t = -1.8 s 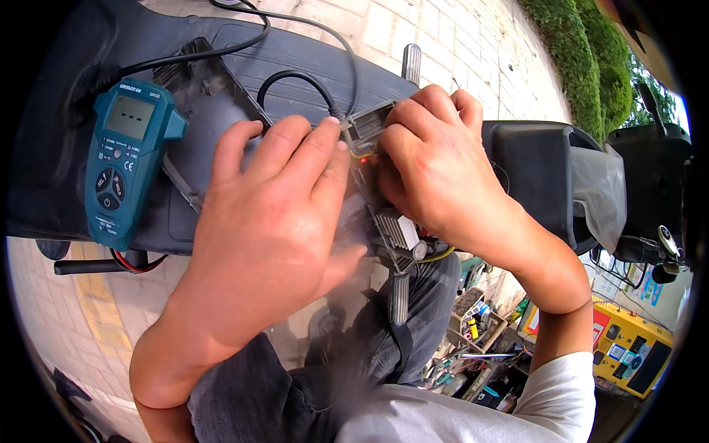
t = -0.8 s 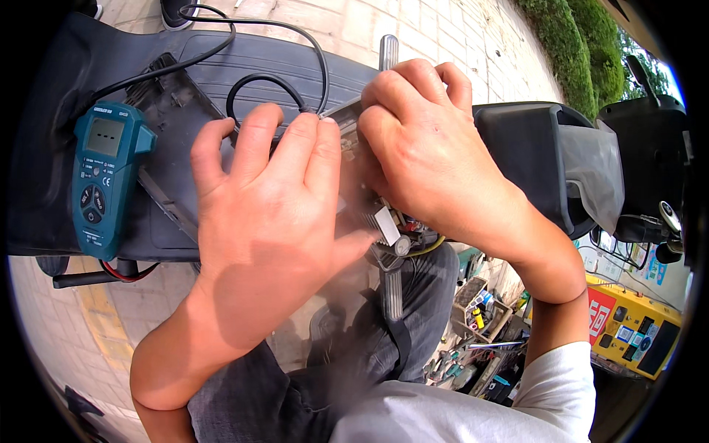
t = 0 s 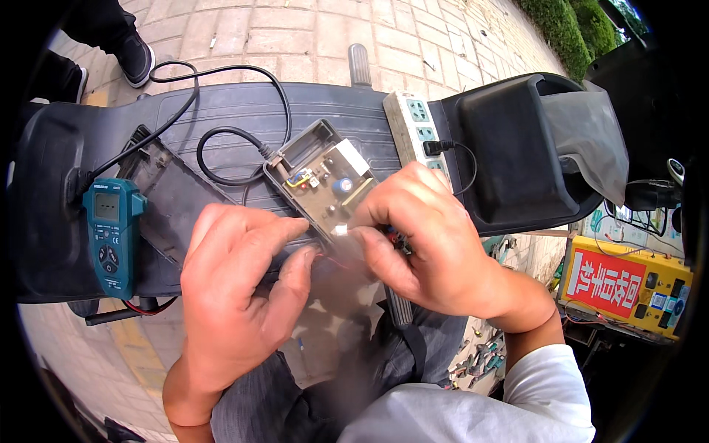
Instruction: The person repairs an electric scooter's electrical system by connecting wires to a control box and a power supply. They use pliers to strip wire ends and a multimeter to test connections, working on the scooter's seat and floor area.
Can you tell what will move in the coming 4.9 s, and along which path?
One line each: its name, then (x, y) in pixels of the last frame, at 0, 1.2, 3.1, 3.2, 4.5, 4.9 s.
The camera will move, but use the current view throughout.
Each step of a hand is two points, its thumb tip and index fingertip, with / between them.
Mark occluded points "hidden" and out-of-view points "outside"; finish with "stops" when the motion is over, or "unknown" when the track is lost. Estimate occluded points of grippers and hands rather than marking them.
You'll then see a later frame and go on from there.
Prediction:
small white connector with red and black wires: (340, 230) (349, 250) hidden hidden (397, 304) (373, 274)
silver utility knife: hidden hidden (427, 295) (427, 295) (334, 274) (340, 282)
left hand: (293, 255)/(295, 223) (333, 267)/(332, 254) (456, 435)/(445, 430) (456, 421)/(453, 414) (402, 313)/(390, 315) (369, 283)/(364, 283)
right hand: (369, 233)/(369, 223) (357, 248)/(351, 243) (557, 266)/(547, 250) (557, 266)/(547, 255) (357, 284)/(358, 300) (365, 270)/(364, 282)

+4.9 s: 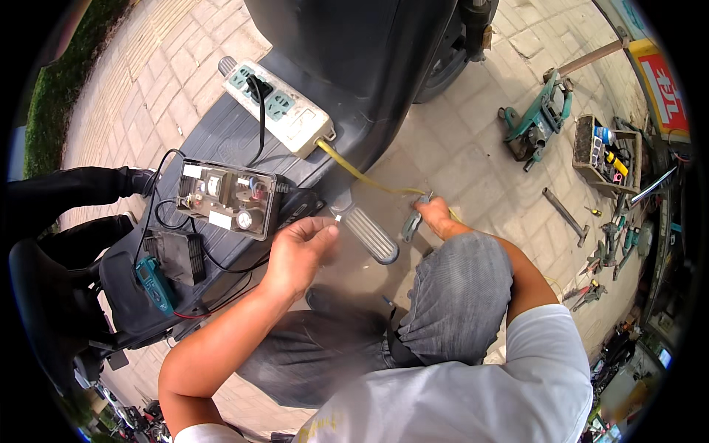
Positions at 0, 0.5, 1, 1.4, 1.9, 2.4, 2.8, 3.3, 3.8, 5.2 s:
silver utility knife: (413, 221) (453, 194) (377, 202) (378, 209) (373, 207) (382, 221) stops
left hand: (333, 230)/(336, 231) (335, 219)/(335, 219) (338, 218)/(335, 216) (338, 217)/(337, 217) (342, 219)/(343, 218) stops
right hand: (413, 201)/(420, 213) (435, 201)/(435, 206) (373, 209)/(382, 215) (369, 211)/(381, 216) (376, 220)/(371, 202) (389, 236)/(369, 208) (388, 236)/(368, 210) (394, 235)/(366, 207) (387, 225)/(362, 197) (389, 233)/(365, 205)

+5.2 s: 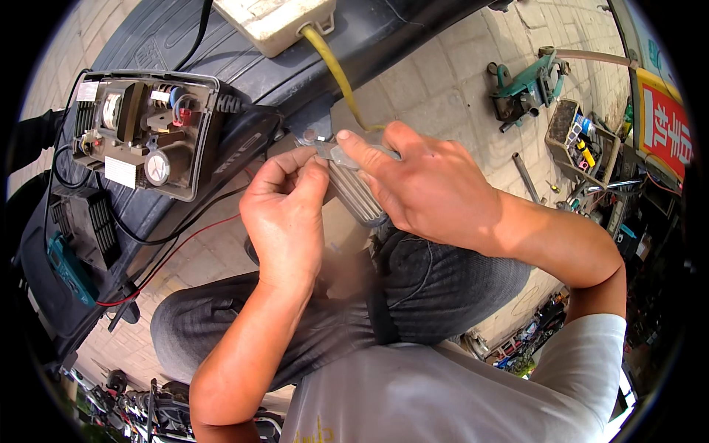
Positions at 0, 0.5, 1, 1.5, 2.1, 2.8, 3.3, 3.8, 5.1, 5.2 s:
small white connector with red and black wires: (320, 138) (324, 143) (323, 141) (323, 140) (322, 138) (326, 137) (323, 138) (316, 133) (316, 131) (305, 136)
silver utility knife: (347, 156) (351, 162) (348, 161) (347, 159) (345, 150) (350, 123) (347, 151) (339, 143) hidden hidden
left hand: (320, 157)/(318, 156) (319, 156)/(318, 155) (319, 158)/(318, 155) (319, 161)/(320, 158) (320, 156)/(321, 155) (322, 154)/(321, 152) (320, 153)/(321, 154) (317, 151)/(318, 153) (301, 150)/(300, 115) (297, 153)/(293, 117)
right hand: (380, 182)/(351, 138) (377, 183)/(354, 141) (378, 186)/(356, 144) (378, 187)/(351, 141) (377, 180)/(355, 137) (377, 153)/(356, 111) (380, 182)/(358, 140) (376, 177)/(352, 136) (339, 212)/(306, 137) (317, 210)/(283, 131)

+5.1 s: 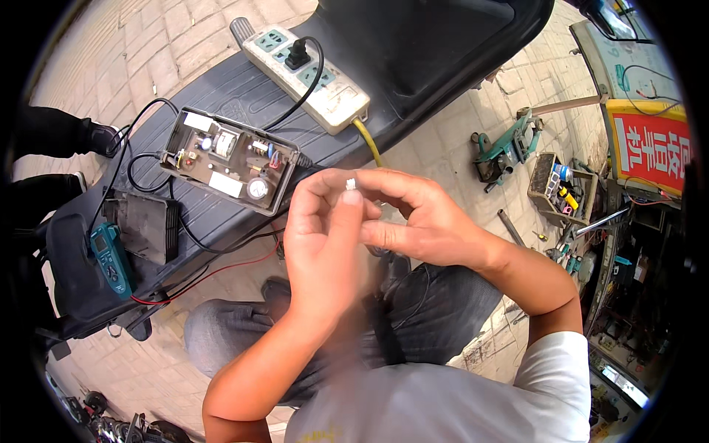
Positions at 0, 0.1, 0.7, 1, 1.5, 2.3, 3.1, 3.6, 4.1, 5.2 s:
small white connector with red and black wires: (351, 184) (347, 185) (238, 195) (222, 175) (206, 152) (206, 155) (193, 124) (193, 124) (184, 116) (212, 125)
small black cooling fan: hidden hidden hidden hidden hidden hidden (217, 105) (233, 95) (227, 93) (257, 110)
left hand: (347, 191)/(345, 173) (348, 190)/(345, 173) (216, 214)/(228, 202) (228, 234)/(250, 224) (224, 259)/(252, 249) (235, 273)/(260, 259) (262, 255)/(275, 238) (260, 244)/(271, 230) (246, 199)/(218, 145) (361, 287)/(359, 268)
right hand: (365, 227)/(347, 186) (354, 224)/(336, 181) (248, 204)/(233, 196) (200, 148)/(196, 143) (206, 142)/(206, 138) (209, 147)/(210, 139) (205, 85)/(210, 71) (250, 81)/(241, 67) (236, 72)/(233, 61) (271, 80)/(275, 71)

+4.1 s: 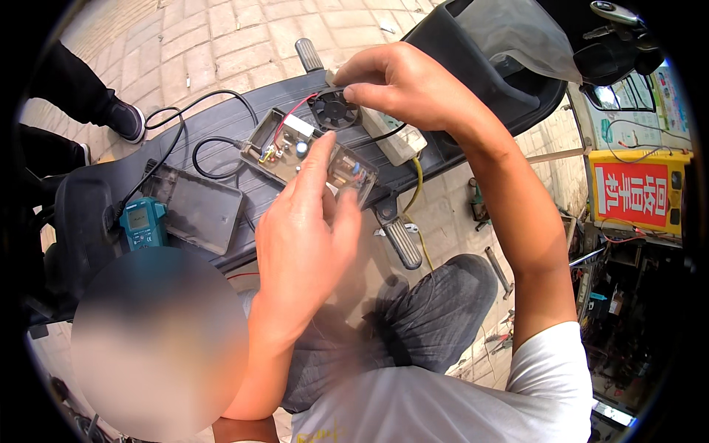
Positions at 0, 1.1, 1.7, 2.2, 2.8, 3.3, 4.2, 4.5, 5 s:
small white connector with red and black wires: (286, 115) (306, 131) hidden hidden hidden hidden hidden hidden hidden
small black cooling fan: (335, 110) (352, 131) hidden hidden hidden hidden hidden hidden hidden
left hand: (347, 200)/(329, 150) (405, 289)/(399, 275) (416, 423)/(398, 405) (508, 314)/(492, 310) (570, 297)/(567, 294) (577, 363)/(575, 360) (563, 406)/(561, 404) (562, 408)/(561, 406) (561, 416)/(559, 412)
right hand: (353, 96)/(342, 85) (373, 112)/(371, 105) (549, 366)/(545, 356) (521, 420)/(508, 426) (515, 433)/(510, 431) (510, 428)/(505, 426) outside/(511, 442) stops

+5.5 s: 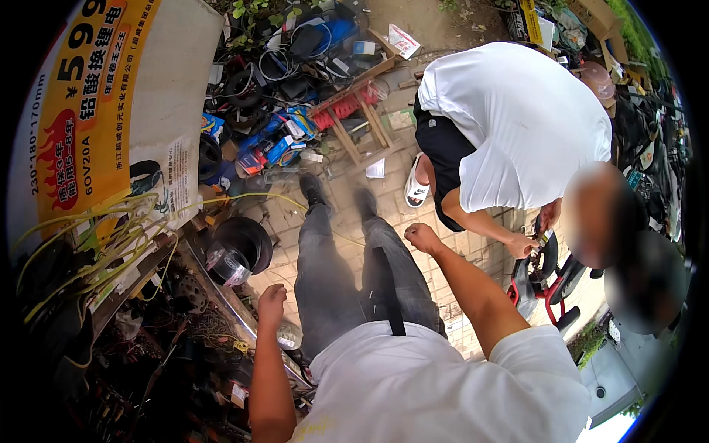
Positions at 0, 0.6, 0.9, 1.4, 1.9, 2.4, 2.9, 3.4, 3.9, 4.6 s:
small blue and white carton: (284, 151) (280, 152) (294, 168) (236, 181) stops
wooden folding stool with red straps: (354, 120) (355, 124) (358, 126) (330, 78) (337, 90) stops
small black fan with yellow wire and white plug: hidden hidden hidden (275, 142) (285, 139) (282, 144) (278, 174) (290, 184) (297, 177) (316, 177)
left hand: (283, 289)/(284, 286) (297, 167)/(289, 151) (289, 174)/(280, 159) (273, 162)/(270, 156) (285, 142)/(284, 140) (284, 144)/(281, 144) (275, 162)/(276, 164) (290, 184)/(294, 181) (295, 169)/(298, 170) (300, 164)/(301, 162)
right hand: (404, 234)/(405, 233) (371, 125)/(382, 115) (370, 115)/(377, 110) (331, 73)/(339, 58) (307, 142)/(306, 141) (317, 136)/(311, 133) (311, 146)/(299, 132) (307, 163)/(308, 157) (300, 174)/(302, 175) (308, 167)/(308, 168)

